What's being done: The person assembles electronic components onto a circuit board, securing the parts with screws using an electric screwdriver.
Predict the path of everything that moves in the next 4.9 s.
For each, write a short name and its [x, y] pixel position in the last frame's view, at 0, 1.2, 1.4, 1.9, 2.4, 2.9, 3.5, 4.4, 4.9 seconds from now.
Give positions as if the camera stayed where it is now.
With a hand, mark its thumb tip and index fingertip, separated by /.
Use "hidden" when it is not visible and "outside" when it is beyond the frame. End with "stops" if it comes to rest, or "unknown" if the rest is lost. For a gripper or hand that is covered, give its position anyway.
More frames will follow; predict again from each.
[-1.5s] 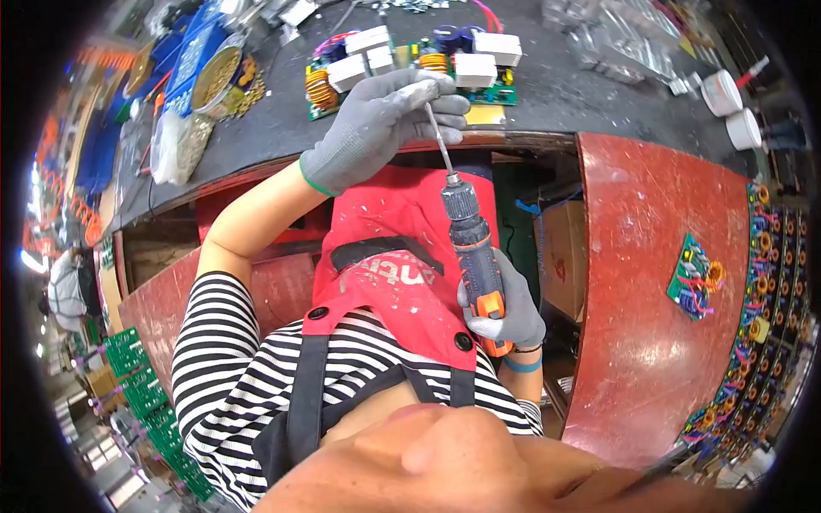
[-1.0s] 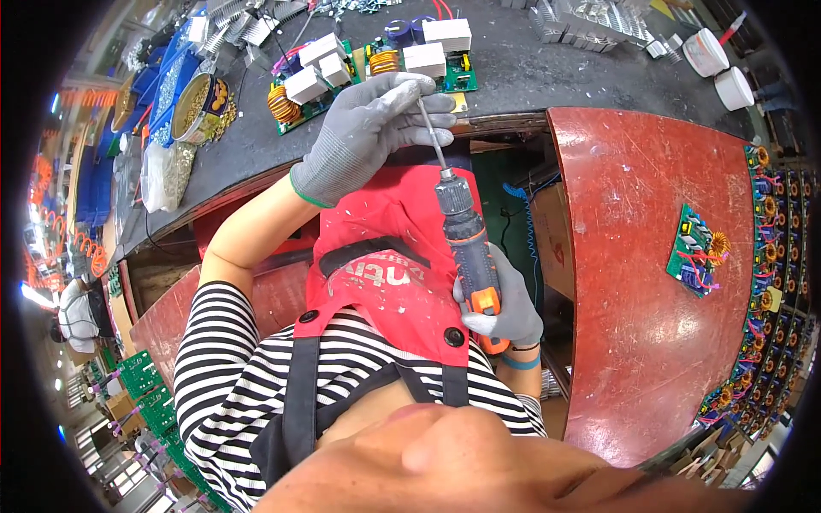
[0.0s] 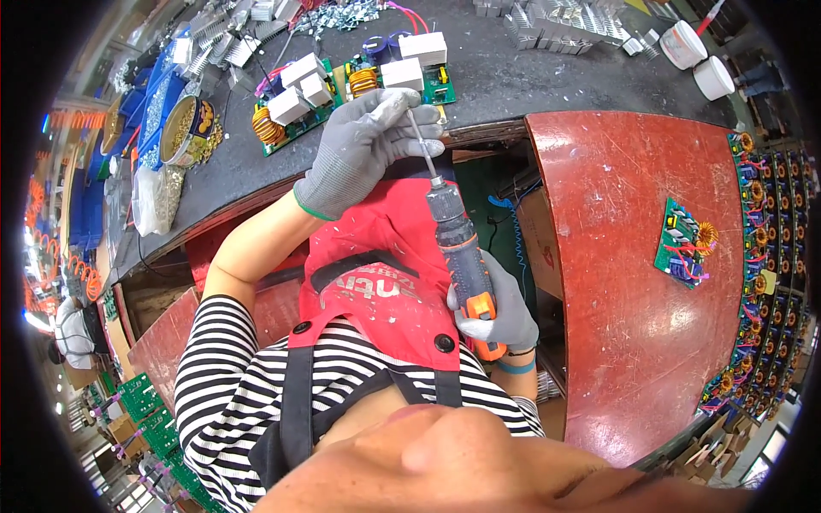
gray and orange electric screwdriver: [466, 265] [514, 243] [505, 246] [498, 253] [491, 252] [489, 247] [476, 239] [465, 231] [463, 226]
small aluminum heat sink: hidden [510, 6] [454, 42] [440, 74] [444, 67] [445, 66] [449, 78] [438, 87] [437, 90]
green circuit board with coil and red wires: [400, 74] [400, 74] [400, 74] [399, 77] [408, 77] [412, 76] [417, 79] [420, 89] [419, 90]
left hand: [394, 94]/[420, 97] [501, 5]/outside [454, 65]/[460, 30] [453, 90]/[437, 59] [454, 79]/[439, 53] [455, 77]/[441, 60] [455, 87]/[451, 55] [451, 78]/[449, 62] [448, 78]/[450, 62]
right hand: [456, 326]/[456, 256] [482, 286]/[503, 232] [476, 286]/[496, 232] [471, 292]/[489, 239] [464, 292]/[480, 239] [460, 291]/[478, 238] [456, 283]/[466, 231] [451, 273]/[453, 220] [447, 270]/[449, 225]

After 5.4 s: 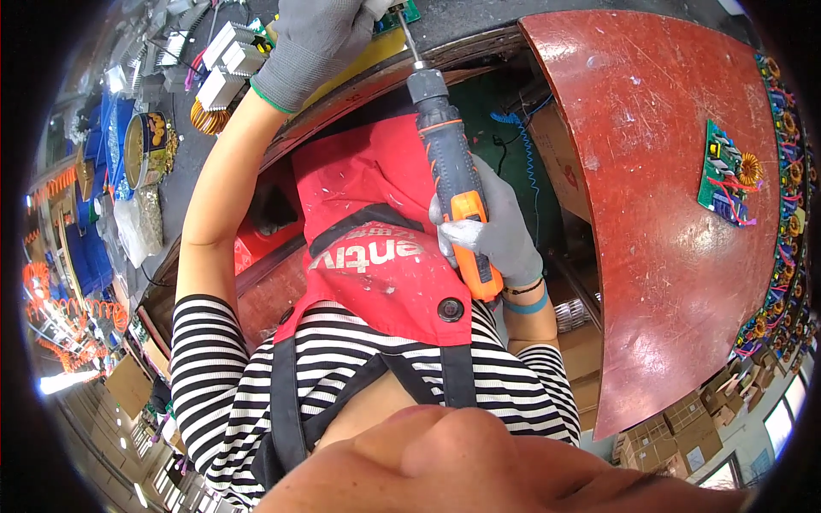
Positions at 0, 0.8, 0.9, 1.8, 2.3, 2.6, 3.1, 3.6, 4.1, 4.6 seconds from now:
gray and orange electric screwdriver: [453, 173] [457, 173] [456, 172] [457, 168] [558, 124] outside stops
small aluminum heat sink: [381, 5] [380, 3] [382, 6] [378, 8] [377, 5] outside stops
green circuit board with coil and red wires: [362, 15] [362, 16] [365, 17] [360, 21] [318, 15] [287, 30] stops
green circuit board with coil and heat sinks: [227, 74] [227, 74] [227, 74] [227, 74] [227, 74] [227, 74] [227, 74] [227, 74] [227, 74] [244, 74]
left hand: outside outside outside outside [380, 4]/outside [264, 73]/[242, 42] [145, 175]/[144, 172] [140, 175]/[139, 167] [145, 168]/[143, 168] [229, 131]/[227, 127]
right hand: [447, 232]/[439, 170] [457, 230]/[444, 161] [453, 231]/[445, 168] [458, 229]/[444, 163] [556, 133]/[537, 104] [575, 4]/outside unknown

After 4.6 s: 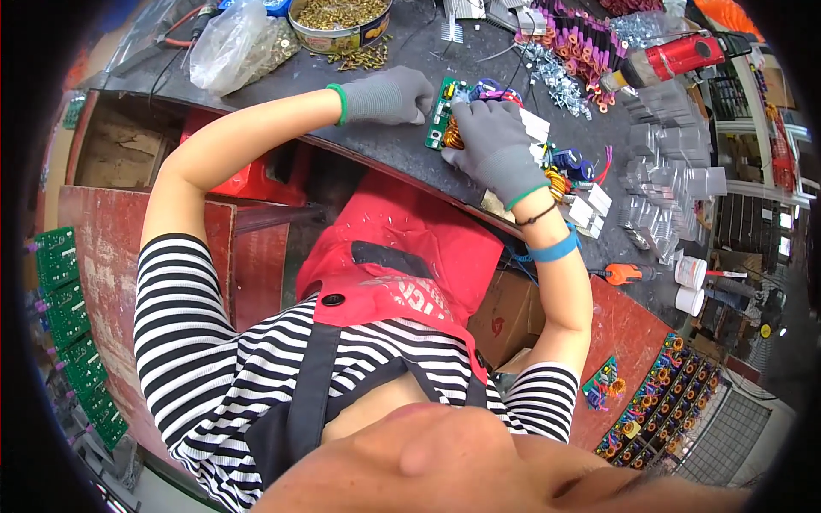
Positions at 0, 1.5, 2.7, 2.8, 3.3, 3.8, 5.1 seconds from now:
left hand: [416, 120]/[414, 111] [387, 105]/[400, 103] [501, 188]/[501, 175] [499, 187]/[499, 174] [517, 186]/[519, 172] [577, 44]/[564, 30] [271, 106]/[279, 99]
right hand: [452, 152]/[460, 112] [509, 151]/[550, 95] [531, 201]/[535, 181] [530, 203]/[532, 181] [528, 207]/[549, 171] [623, 212]/[653, 203] [452, 192]/[459, 168]

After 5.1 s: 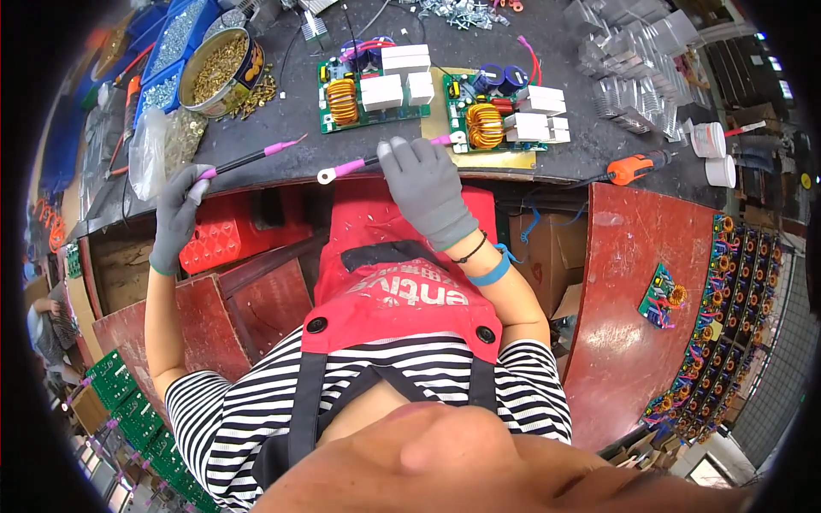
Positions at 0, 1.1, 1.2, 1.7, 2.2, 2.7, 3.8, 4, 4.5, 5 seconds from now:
black cable with pink ends: [244, 160] [271, 135] stops
black cable with pink ends: [389, 156] [406, 151] stops
red power drill: outside outside outside outside outside outside outside outside outside [384, 7]
left hand: [203, 183]/[209, 173] [160, 114]/[153, 103] [159, 86]/[159, 71] [167, 148]/[167, 136] [169, 130]/[171, 116] [162, 147]/[157, 130] [332, 127]/[346, 116] [342, 152]/[365, 136] [327, 147]/[362, 144] [309, 138]/[339, 134]
right hand: [394, 169]/[386, 144] outside outside outside outside outside outside outside outside outside

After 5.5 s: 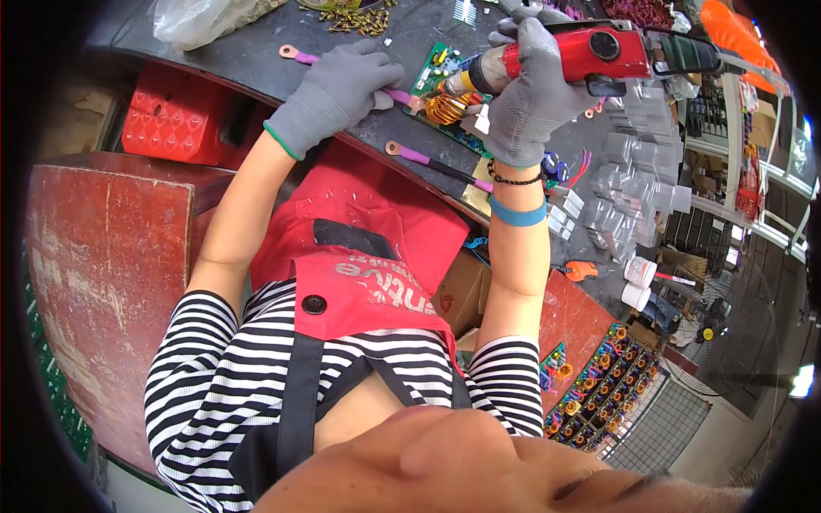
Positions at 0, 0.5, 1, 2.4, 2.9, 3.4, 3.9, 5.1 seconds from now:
black cable with pink ends: [350, 76] [352, 70] [356, 66] [339, 52] [366, 60] stops
red power drill: [562, 58] [553, 53] [543, 49] [602, 67] [631, 204] [610, 196] [609, 222] [617, 223]
left hand: [383, 99]/[389, 80] [388, 96]/[400, 90] [390, 91]/[402, 89] [398, 91]/[407, 77] [408, 169]/[413, 174] [412, 194]/[419, 191] [450, 261]/[464, 241] [479, 201]/[483, 173]
right hand: [534, 20]/[547, 13] [522, 16]/[539, 13] [506, 12]/[526, 10] [567, 65]/[569, 42] [628, 205]/[627, 165] [625, 197]/[623, 161] [623, 228]/[627, 196] [632, 216]/[645, 203]

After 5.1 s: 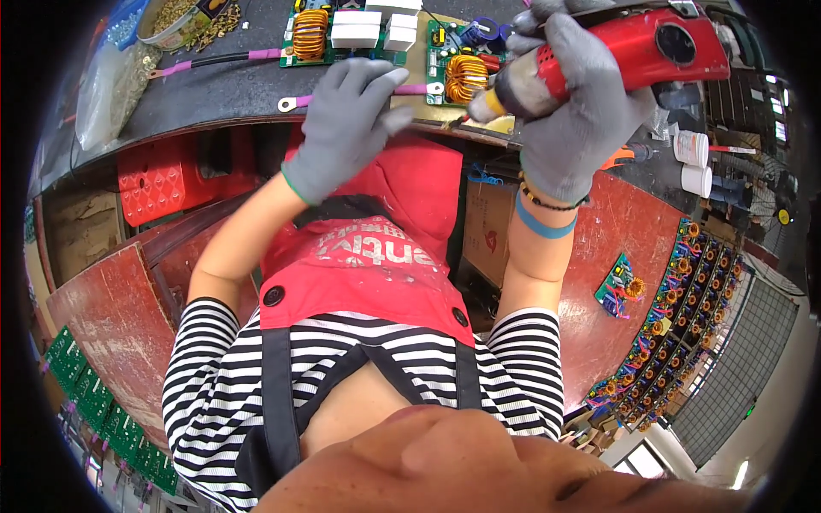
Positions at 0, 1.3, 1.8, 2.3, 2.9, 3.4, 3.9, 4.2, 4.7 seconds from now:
green circuit board with coil and red wires: [477, 67] [477, 67] [477, 67] [477, 67] [540, 66] [514, 88] [476, 52] [478, 51] [462, 9]
green circuit board with coil and heat sinks: [346, 31] [346, 31] [346, 31] [346, 31] [371, 13] [316, 17] [302, 21] [305, 20] [297, 1]
black cable with pink ends: [218, 59] [218, 59] [218, 59] [218, 59] [207, 55] [193, 17] [198, 8] [198, 11] [217, 3]
black cable with pink ends: [362, 95] [348, 82] [352, 81] [353, 82] [510, 59] outside [327, 4] outside outside
red power drill: [600, 62] [534, 32] [541, 37] [532, 32] hidden hidden hidden hidden hidden
left hand: [410, 112]/[398, 79] [394, 91]/[415, 78] [401, 91]/[412, 79] [389, 96]/[423, 76] [304, 53]/[290, 32] outside/[232, 8] outside/[224, 6] outside/[224, 8] unknown
right hand: [570, 11]/outside outside [476, 5]/outside [481, 15]/outside [500, 68]/[504, 59] outside/[439, 23] [364, 6]/outside outside outside

